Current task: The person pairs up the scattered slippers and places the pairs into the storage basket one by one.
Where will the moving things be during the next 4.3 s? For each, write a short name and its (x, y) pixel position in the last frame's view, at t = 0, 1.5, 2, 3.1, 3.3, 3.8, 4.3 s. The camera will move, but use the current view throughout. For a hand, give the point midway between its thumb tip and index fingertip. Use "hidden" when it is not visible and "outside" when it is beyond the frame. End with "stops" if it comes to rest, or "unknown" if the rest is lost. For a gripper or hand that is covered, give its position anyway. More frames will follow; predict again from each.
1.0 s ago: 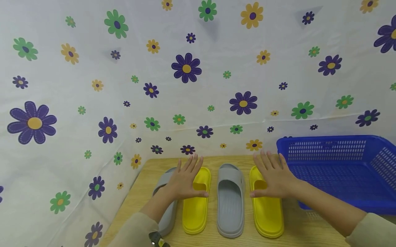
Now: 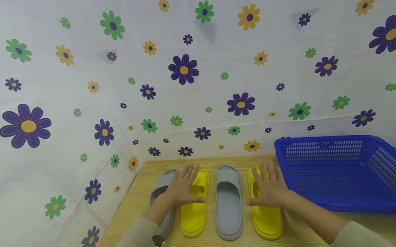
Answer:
right hand: (240, 180) (244, 182) (245, 183) (244, 182) (244, 183) (246, 186) (245, 188)

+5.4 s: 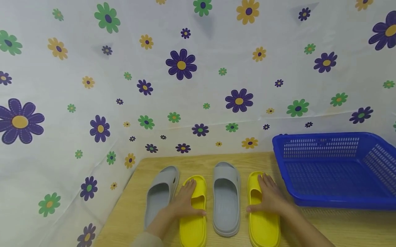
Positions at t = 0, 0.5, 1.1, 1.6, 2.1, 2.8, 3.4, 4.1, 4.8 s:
yellow slipper: (193, 213) (193, 213) (193, 215) (193, 217) (194, 219) (194, 223) (194, 224) (196, 227) (196, 228)
yellow slipper: (264, 211) (263, 211) (263, 211) (263, 213) (264, 216) (263, 218) (264, 220) (264, 222) (262, 223)
right hand: (243, 187) (241, 184) (240, 184) (240, 187) (240, 189) (241, 192) (242, 193) stops

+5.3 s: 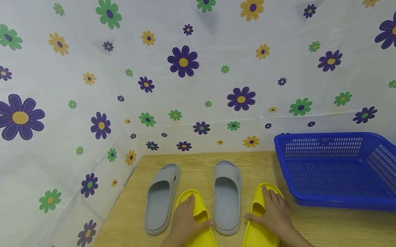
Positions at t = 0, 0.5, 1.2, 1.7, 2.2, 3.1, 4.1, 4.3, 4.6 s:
yellow slipper: (263, 223) (263, 225) (262, 224) (263, 224) (263, 224) (263, 226) (262, 228) stops
left hand: (196, 201) (196, 203) (199, 207) (195, 216) (192, 218) (192, 222) stops
right hand: (246, 196) (244, 197) (245, 206) (253, 215) (252, 214) (252, 217) (253, 220) stops

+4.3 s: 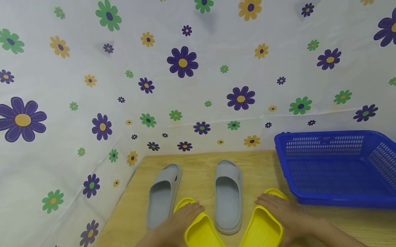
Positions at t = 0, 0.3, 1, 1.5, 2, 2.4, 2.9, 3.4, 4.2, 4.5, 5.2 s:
yellow slipper: (201, 233) (202, 235) (202, 238) (201, 239) (201, 240) stops
yellow slipper: (264, 228) (264, 230) (268, 234) (272, 236) (275, 238) (279, 238) (284, 238) (287, 237) (290, 237) (290, 236) (294, 237)
left hand: (195, 222) (195, 223) (194, 227) (193, 228) (192, 228) (192, 228) (190, 225) (188, 218) (193, 228) stops
right hand: (253, 218) (253, 220) (257, 223) (260, 224) (263, 226) (266, 225) (271, 226) (276, 226) (277, 225) (277, 225) (281, 226)

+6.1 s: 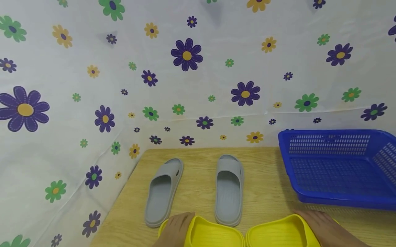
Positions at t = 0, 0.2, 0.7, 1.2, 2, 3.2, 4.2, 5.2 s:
yellow slipper: (202, 236) (203, 237) (202, 238) (202, 235) (197, 226) (197, 217) (197, 208) (202, 206)
yellow slipper: (295, 235) (295, 235) (296, 236) (298, 236) (294, 228) (299, 221) (300, 210) (300, 202)
left hand: (191, 223) (191, 224) (189, 225) (190, 226) (185, 217) (188, 210) (187, 202) (193, 199)
right hand: (283, 224) (283, 225) (285, 227) (286, 228) (284, 220) (291, 214) (294, 205) (294, 197)

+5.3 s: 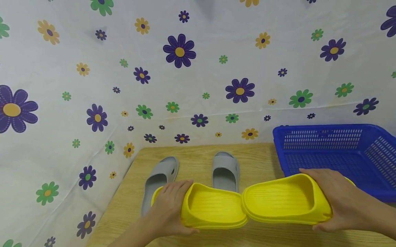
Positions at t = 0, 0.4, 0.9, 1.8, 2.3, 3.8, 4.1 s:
yellow slipper: (200, 207) (201, 205) (204, 204) (212, 199) (215, 199) (221, 200) (224, 202)
yellow slipper: (298, 199) (297, 197) (295, 195) (286, 191) (284, 189) (274, 188) (275, 188)
left hand: (190, 200) (193, 200) (196, 198) (205, 193) (209, 193) (218, 192) (220, 191)
right hand: (291, 194) (290, 193) (286, 191) (278, 187) (275, 184) (268, 181) (268, 182)

